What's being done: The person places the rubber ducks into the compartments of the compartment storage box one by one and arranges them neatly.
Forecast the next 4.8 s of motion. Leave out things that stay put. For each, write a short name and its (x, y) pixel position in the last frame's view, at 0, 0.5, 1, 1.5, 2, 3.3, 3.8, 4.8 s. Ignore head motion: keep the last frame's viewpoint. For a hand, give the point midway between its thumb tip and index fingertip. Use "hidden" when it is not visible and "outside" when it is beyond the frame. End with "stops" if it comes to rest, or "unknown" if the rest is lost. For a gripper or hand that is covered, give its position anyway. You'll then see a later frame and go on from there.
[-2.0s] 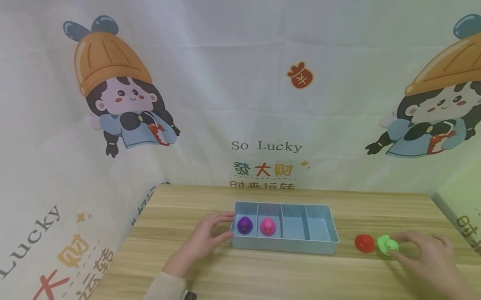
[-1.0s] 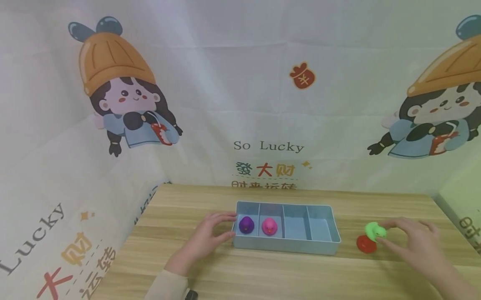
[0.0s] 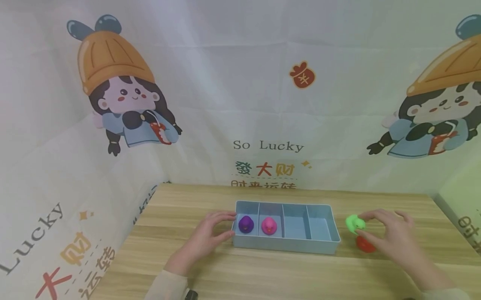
green rubber duck: (355, 223) (348, 219) (343, 218) (335, 216) (325, 217) (303, 216) (298, 218) (295, 223)
right hand: (344, 221) (337, 216) (332, 215) (325, 213) (315, 213) (294, 213) (289, 215) (284, 218)

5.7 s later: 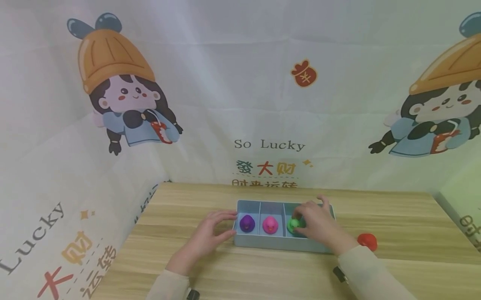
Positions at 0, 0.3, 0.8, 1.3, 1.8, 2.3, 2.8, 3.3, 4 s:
right hand: (285, 220) (285, 220) (283, 217) (295, 213) (311, 216) (323, 214) (338, 217) (350, 221) (352, 233)

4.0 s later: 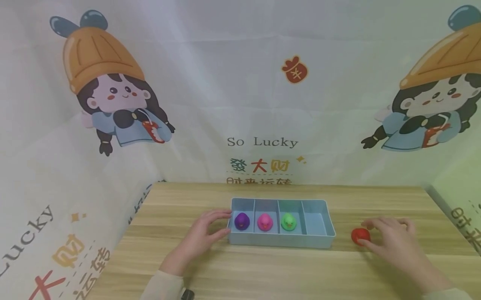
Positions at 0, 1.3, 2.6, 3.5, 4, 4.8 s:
red rubber duck: (361, 236) (359, 236) (354, 221) (344, 213) (335, 212) (322, 215)
right hand: (345, 228) (343, 231) (341, 216) (333, 209) (325, 208) (312, 210)

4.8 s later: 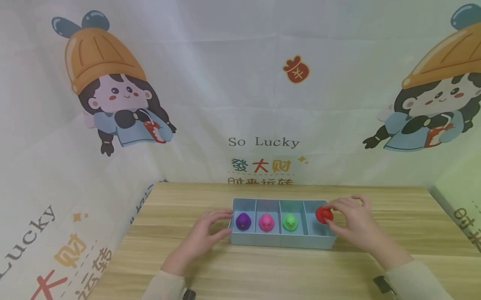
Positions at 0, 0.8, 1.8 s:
red rubber duck: (324, 215) (316, 219) (316, 220)

